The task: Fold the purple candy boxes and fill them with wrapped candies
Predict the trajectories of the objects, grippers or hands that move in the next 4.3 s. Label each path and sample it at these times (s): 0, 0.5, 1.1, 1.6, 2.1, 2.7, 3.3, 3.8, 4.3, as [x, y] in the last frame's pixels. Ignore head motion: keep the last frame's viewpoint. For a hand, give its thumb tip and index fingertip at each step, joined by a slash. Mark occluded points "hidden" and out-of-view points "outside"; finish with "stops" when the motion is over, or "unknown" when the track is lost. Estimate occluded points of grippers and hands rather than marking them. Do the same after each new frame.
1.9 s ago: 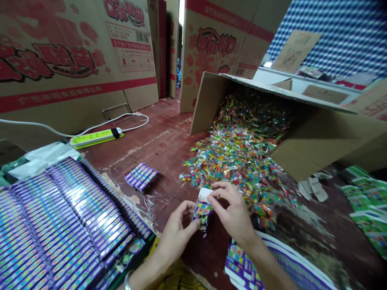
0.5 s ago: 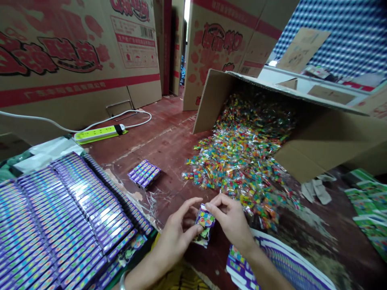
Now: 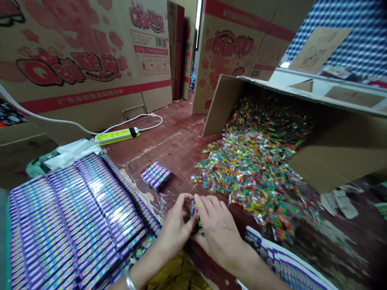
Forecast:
purple candy box: [197, 216] [167, 181] stops
purple candy box: hidden hidden [250, 256] [257, 252] [235, 245] [220, 228] [220, 239] [216, 239] [211, 237]
left hand: [198, 213]/[195, 199] [157, 166]/[155, 163] [245, 284]/[239, 228] [258, 286]/[247, 232] [244, 254]/[249, 239] [220, 224]/[211, 207] [222, 236]/[220, 221] [218, 235]/[209, 223] [212, 228]/[211, 217]
right hand: [194, 234]/[193, 197] [159, 194]/[175, 166] [251, 215]/[247, 221] [265, 227]/[266, 235] [241, 250]/[237, 241] [228, 224]/[226, 213] [228, 224]/[226, 227] [221, 218]/[225, 220] [211, 241]/[211, 221]

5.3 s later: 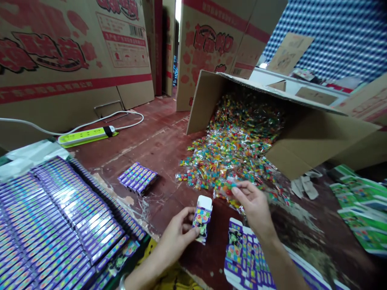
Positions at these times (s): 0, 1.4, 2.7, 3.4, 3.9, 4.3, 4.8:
purple candy box: [201, 221] [205, 232] [189, 229] [153, 186] stops
purple candy box: hidden hidden hidden hidden hidden [235, 248] [223, 229]
left hand: [203, 229]/[202, 215] [207, 232]/[203, 219] [192, 222]/[192, 210] [136, 165]/[134, 164] [172, 196]/[166, 178] [233, 279]/[230, 227] [229, 244]/[222, 214]
right hand: [234, 188]/[233, 187] [211, 219]/[209, 218] [192, 231]/[191, 214] [147, 200]/[162, 170] [200, 191]/[199, 189] [238, 221]/[237, 223] [232, 211]/[230, 219]

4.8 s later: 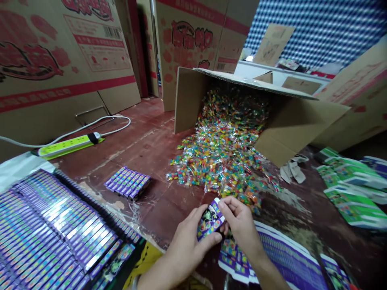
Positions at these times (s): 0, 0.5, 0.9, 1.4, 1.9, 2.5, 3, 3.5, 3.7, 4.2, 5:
purple candy box: [211, 221] [196, 225] [182, 242] [185, 219] [183, 230] [179, 233] [176, 234] [178, 230] [179, 215] [189, 216] [187, 226]
clear packet of colorful candies: hidden hidden hidden hidden hidden hidden hidden [211, 184] [219, 180] [194, 202] hidden
left hand: [216, 234]/[210, 206] [199, 243]/[201, 212] [189, 244]/[199, 240] [184, 218]/[177, 199] [186, 227]/[182, 213] [182, 230]/[176, 212] [178, 227]/[178, 212] [176, 215]/[168, 213] [179, 219]/[177, 210] [192, 227]/[193, 215] [190, 228]/[185, 210]
right hand: [218, 203]/[217, 210] [202, 212]/[199, 216] [192, 247]/[191, 245] [192, 215]/[192, 204] [189, 214]/[189, 215] [180, 212]/[187, 212] [175, 229]/[177, 220] [216, 185]/[211, 185] [221, 178]/[220, 179] [204, 196]/[201, 200] [195, 212]/[192, 208]

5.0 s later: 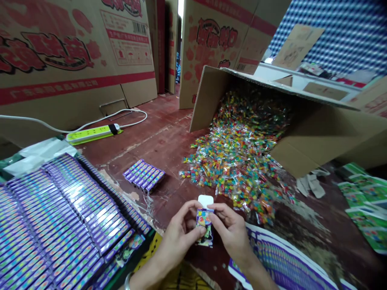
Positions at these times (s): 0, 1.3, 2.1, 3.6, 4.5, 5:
purple candy box: [204, 226] [190, 220] [158, 183] [151, 178] stops
purple candy box: hidden hidden hidden [245, 238] [210, 225] [206, 231]
left hand: [207, 230]/[202, 210] [193, 221]/[190, 205] [143, 164]/[139, 160] [246, 265]/[237, 219] [212, 220]/[211, 218] [205, 227]/[206, 212]
right hand: [211, 214]/[208, 209] [189, 233]/[190, 209] [151, 197]/[167, 166] [253, 216]/[254, 225] [214, 221]/[211, 221] [212, 217]/[209, 215]

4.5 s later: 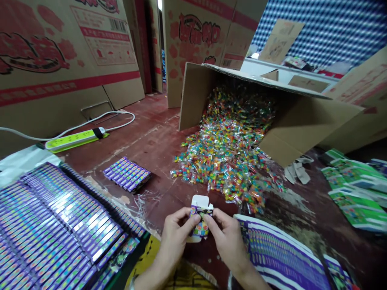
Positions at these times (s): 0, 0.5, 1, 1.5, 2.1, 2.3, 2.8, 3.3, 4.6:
purple candy box: [200, 221] [197, 227] [194, 231] [192, 229] [173, 209] [165, 204] [182, 207] [192, 204] [201, 218]
clear packet of colorful candies: hidden hidden hidden hidden [187, 173] [189, 172] [203, 183] [199, 188] hidden
left hand: [201, 215]/[201, 214] [195, 223]/[196, 209] [193, 223]/[188, 214] [192, 224]/[192, 206] [168, 211]/[164, 200] [165, 211]/[166, 202] [180, 216]/[184, 206] [191, 214]/[193, 207] [199, 227]/[197, 198]
right hand: [204, 217]/[202, 217] [202, 212]/[200, 211] [198, 212]/[203, 213] [197, 208]/[200, 216] [196, 182]/[187, 180] [197, 182]/[193, 185] [206, 176]/[210, 182] [205, 184]/[205, 190] [209, 201]/[213, 193]

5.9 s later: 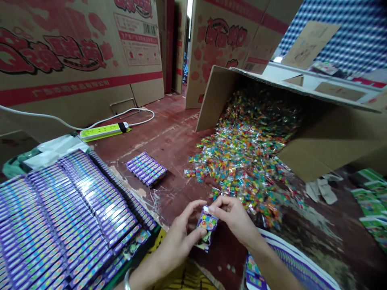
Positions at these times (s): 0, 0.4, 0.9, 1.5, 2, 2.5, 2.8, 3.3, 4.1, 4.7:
purple candy box: [206, 228] [193, 215] [165, 185] [163, 181] [161, 178] stops
purple candy box: hidden hidden hidden hidden [255, 256] [248, 235] [227, 226] [217, 218] [212, 231] [207, 232]
left hand: [208, 230]/[206, 205] [195, 214]/[193, 201] [139, 151]/[134, 149] [168, 173]/[158, 156] [255, 289]/[249, 229] [251, 261]/[243, 219] [239, 244]/[243, 220] [217, 217]/[219, 214] [213, 226]/[206, 212] [207, 227]/[207, 205]
right hand: [210, 208]/[213, 215] [194, 238]/[190, 198] [160, 196]/[173, 166] [206, 195]/[204, 189] [256, 231]/[248, 221] [252, 214]/[252, 221] [237, 231]/[230, 216] [221, 220]/[219, 218] [218, 212]/[221, 211] [211, 209]/[216, 218]

